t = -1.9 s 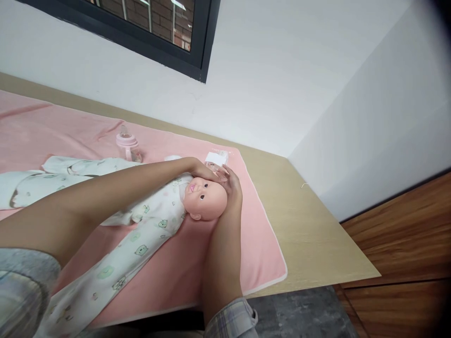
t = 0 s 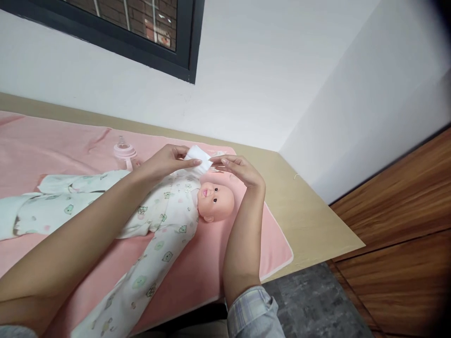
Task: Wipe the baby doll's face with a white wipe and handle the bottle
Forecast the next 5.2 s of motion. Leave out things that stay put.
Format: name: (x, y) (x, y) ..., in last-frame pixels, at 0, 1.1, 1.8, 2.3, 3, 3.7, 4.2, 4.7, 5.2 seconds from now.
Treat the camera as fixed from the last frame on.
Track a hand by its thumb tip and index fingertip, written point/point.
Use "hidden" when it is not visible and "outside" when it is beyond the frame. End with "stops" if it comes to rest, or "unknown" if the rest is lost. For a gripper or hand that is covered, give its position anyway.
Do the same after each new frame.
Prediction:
white wipe: (199, 159) (198, 189) (199, 190) (199, 186) (204, 180) (205, 183) (208, 184) (207, 183) (201, 183)
left hand: (203, 163)/(203, 161) (199, 191)/(186, 183) (198, 193)/(190, 186) (197, 190)/(189, 185) (202, 185)/(203, 185) (204, 188)/(202, 189) (203, 190)/(203, 191) (203, 187)/(200, 189) (196, 187)/(190, 187)
right hand: (222, 160)/(211, 160) (220, 172)/(214, 171) (217, 173)/(212, 171) stops

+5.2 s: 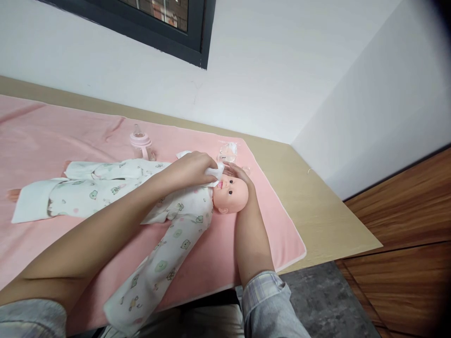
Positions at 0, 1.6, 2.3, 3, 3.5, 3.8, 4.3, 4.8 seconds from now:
white wipe: (215, 174) (220, 172) (225, 177) (225, 173) (206, 152) (205, 155) (208, 155) (228, 160)
left hand: (211, 177)/(205, 178) (213, 175)/(212, 178) (216, 179)/(215, 184) (215, 177)/(214, 183) (202, 158)/(208, 150) (201, 159)/(213, 147) (205, 157)/(216, 142) (202, 150)/(206, 134)

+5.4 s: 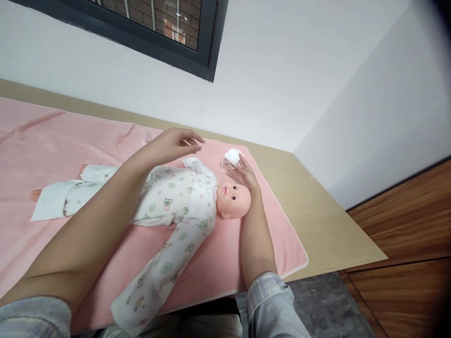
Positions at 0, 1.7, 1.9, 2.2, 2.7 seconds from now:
white wipe: (233, 157) (227, 174) stops
pink baby bottle with handles: (147, 140) hidden (151, 148) (154, 131) (204, 147)
clear plastic bottle cap: hidden (250, 176) (250, 175) (257, 168) (234, 128)
right hand: (236, 166)/(236, 158) (248, 173)/(254, 168) (245, 179)/(254, 170) (249, 169)/(260, 164) (228, 135)/(243, 114)

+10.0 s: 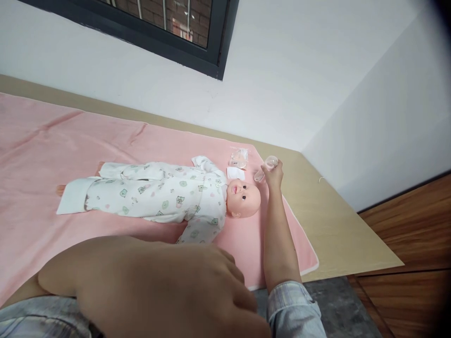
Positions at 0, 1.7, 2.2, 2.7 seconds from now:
pink baby bottle with handles: hidden (170, 142) (163, 146) (160, 146)
clear plastic bottle cap: (271, 163) hidden (258, 178) (261, 176)

